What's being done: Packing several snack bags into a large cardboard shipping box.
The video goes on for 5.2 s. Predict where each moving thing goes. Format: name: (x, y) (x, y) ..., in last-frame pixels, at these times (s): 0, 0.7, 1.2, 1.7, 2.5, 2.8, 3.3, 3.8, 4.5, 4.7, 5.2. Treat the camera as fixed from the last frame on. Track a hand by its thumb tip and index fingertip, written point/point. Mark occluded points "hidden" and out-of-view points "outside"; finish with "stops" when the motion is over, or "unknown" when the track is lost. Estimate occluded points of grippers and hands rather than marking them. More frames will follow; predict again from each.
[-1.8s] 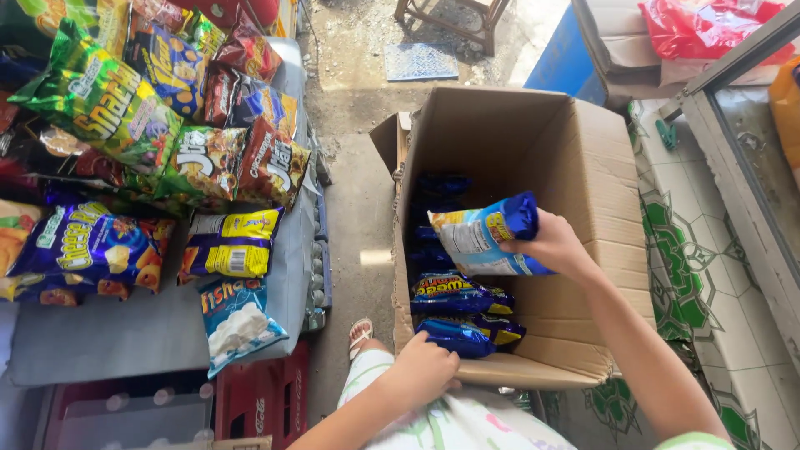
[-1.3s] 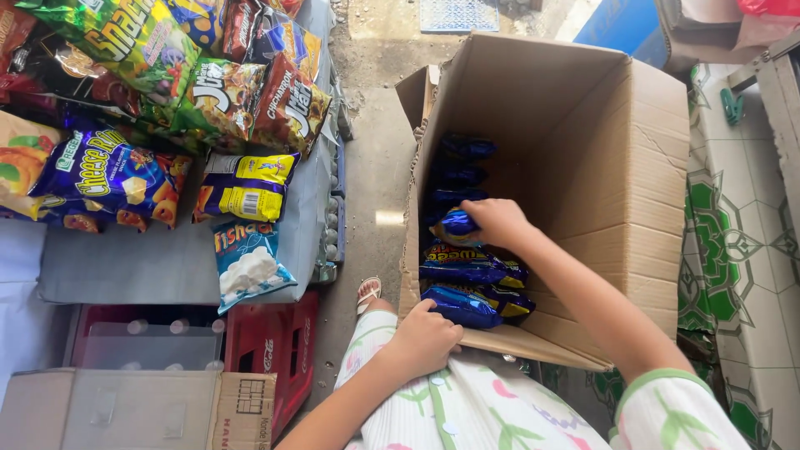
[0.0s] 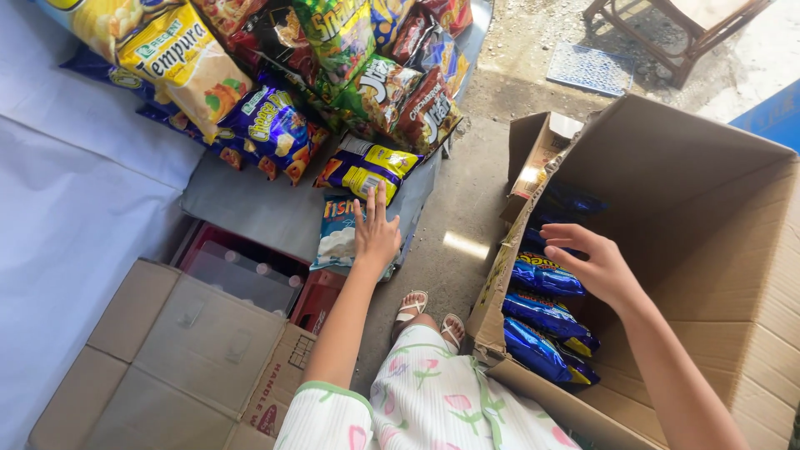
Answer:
purple and yellow Cheese Ring bag: (368, 171) (351, 145) (523, 185) (724, 214) (604, 320) (592, 323) (587, 314) hidden hidden hidden hidden
blue and yellow Sweet Corn bag: (98, 19) (98, 19) hidden hidden hidden hidden hidden hidden (97, 5) (50, 12) (298, 158)
yellow Tempura snack bag: (185, 69) (185, 69) (185, 69) (185, 69) (185, 69) (185, 69) (185, 69) (185, 69) (185, 69) (159, 61) (250, 227)
left hand: (398, 231)/(395, 220) (345, 172)/(345, 162) (501, 263)/(503, 255) (561, 330)/(559, 319) (541, 369)/(529, 345) (527, 370)/(521, 352) (523, 362)/(520, 358) (411, 236)/(412, 232) (144, 53)/(97, 28) (112, 66)/(74, 44) (245, 193)/(251, 171)
right hand: (549, 250)/(545, 226) (551, 256)/(546, 234) (610, 252)/(571, 210) (707, 245)/(773, 221) (570, 314)/(569, 306) (559, 314)/(561, 311) (583, 280)/(593, 266) (572, 171)/(573, 159) (404, 178)/(402, 171) (385, 171)/(383, 165) (335, 90)/(331, 83)

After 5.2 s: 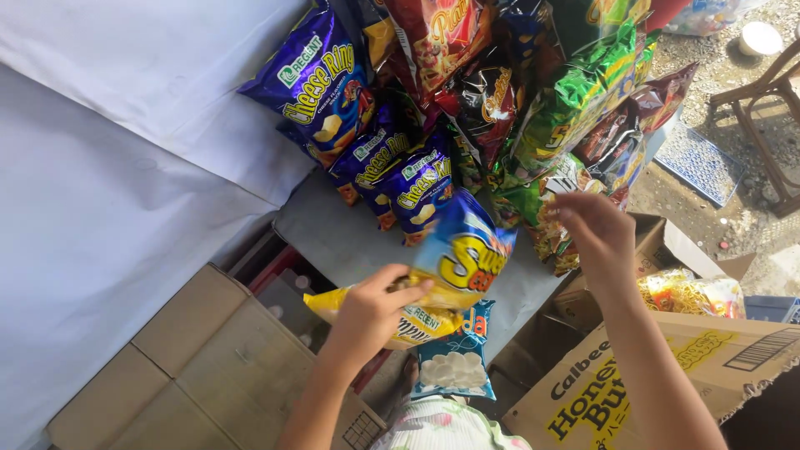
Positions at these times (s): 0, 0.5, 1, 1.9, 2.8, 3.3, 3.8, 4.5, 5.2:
purple and yellow Cheese Ring bag: (420, 188) (413, 192) (430, 173) (711, 377) (726, 441) (635, 420) (637, 418) outside hidden
purple and yellow Cheese Ring bag: (372, 162) (372, 162) (372, 162) (379, 166) hidden hidden (727, 425) outside (689, 420)
yellow Tempura snack bag: (388, 319) (407, 272) stops
left hand: (407, 296)/(429, 279) (383, 213)/(385, 197) (438, 246)/(376, 180) (346, 165)/(325, 162) unknown
right hand: (559, 216)/(554, 202) (421, 202)/(397, 148) (449, 202)/(439, 196) (732, 445)/(749, 421) outside/(762, 446) (657, 442)/(653, 438) outside/(643, 419) outside (679, 413)/(680, 401)

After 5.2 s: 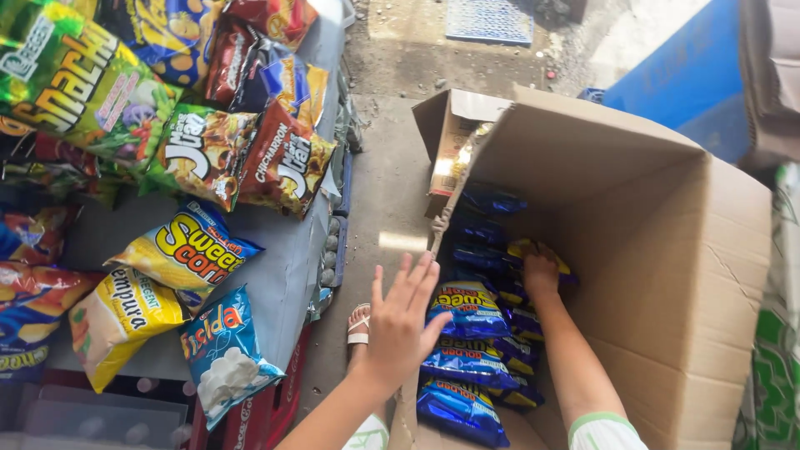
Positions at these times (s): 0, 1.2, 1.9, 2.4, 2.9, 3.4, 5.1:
purple and yellow Cheese Ring bag: (540, 260) (547, 269) (523, 258) hidden hidden hidden hidden
purple and yellow Cheese Ring bag: (28, 312) (28, 312) (28, 312) (2, 323) outside (82, 300) (554, 240)
left hand: (448, 318)/(433, 265) (221, 334)/(212, 316) (186, 332)/(186, 319) (33, 337)/outside outside outside unknown
right hand: (529, 260)/(526, 249) (558, 258)/(573, 250) (556, 215)/(566, 216) (394, 197)/(395, 184) (41, 403)/(60, 341) (146, 338)/(150, 270) (532, 233)/(526, 223)

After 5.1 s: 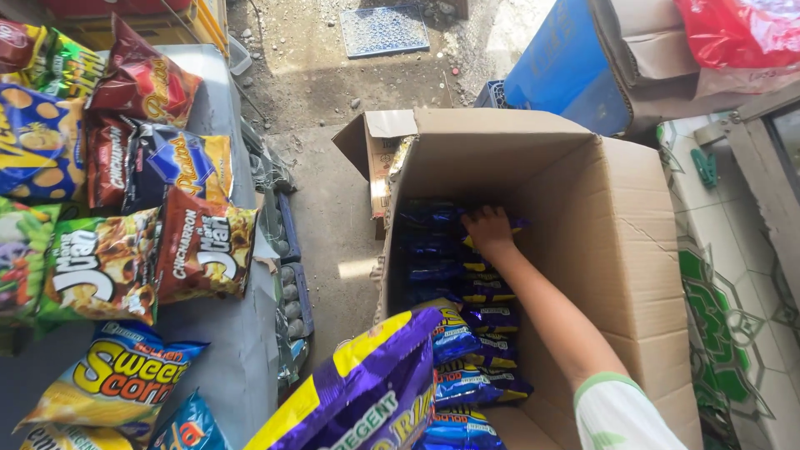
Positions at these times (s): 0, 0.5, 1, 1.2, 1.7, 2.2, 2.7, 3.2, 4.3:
purple and yellow Cheese Ring bag: (498, 228) (480, 223) (481, 223) (481, 223) (481, 223) (481, 223) (481, 223) hidden hidden
purple and yellow Cheese Ring bag: hidden hidden hidden (497, 291) (535, 340) (477, 267) (418, 295) (426, 289) hidden
teal Fishda snack bag: (194, 429) (194, 429) (194, 429) (194, 429) (194, 429) (194, 429) (194, 429) (194, 429) outside
right hand: (476, 226)/(468, 218) (460, 231)/(464, 221) (611, 190)/(572, 140) (538, 319)/(515, 217) (542, 342)/(551, 317) (494, 298)/(480, 259) (437, 309)/(417, 289) (418, 307)/(413, 271) outside

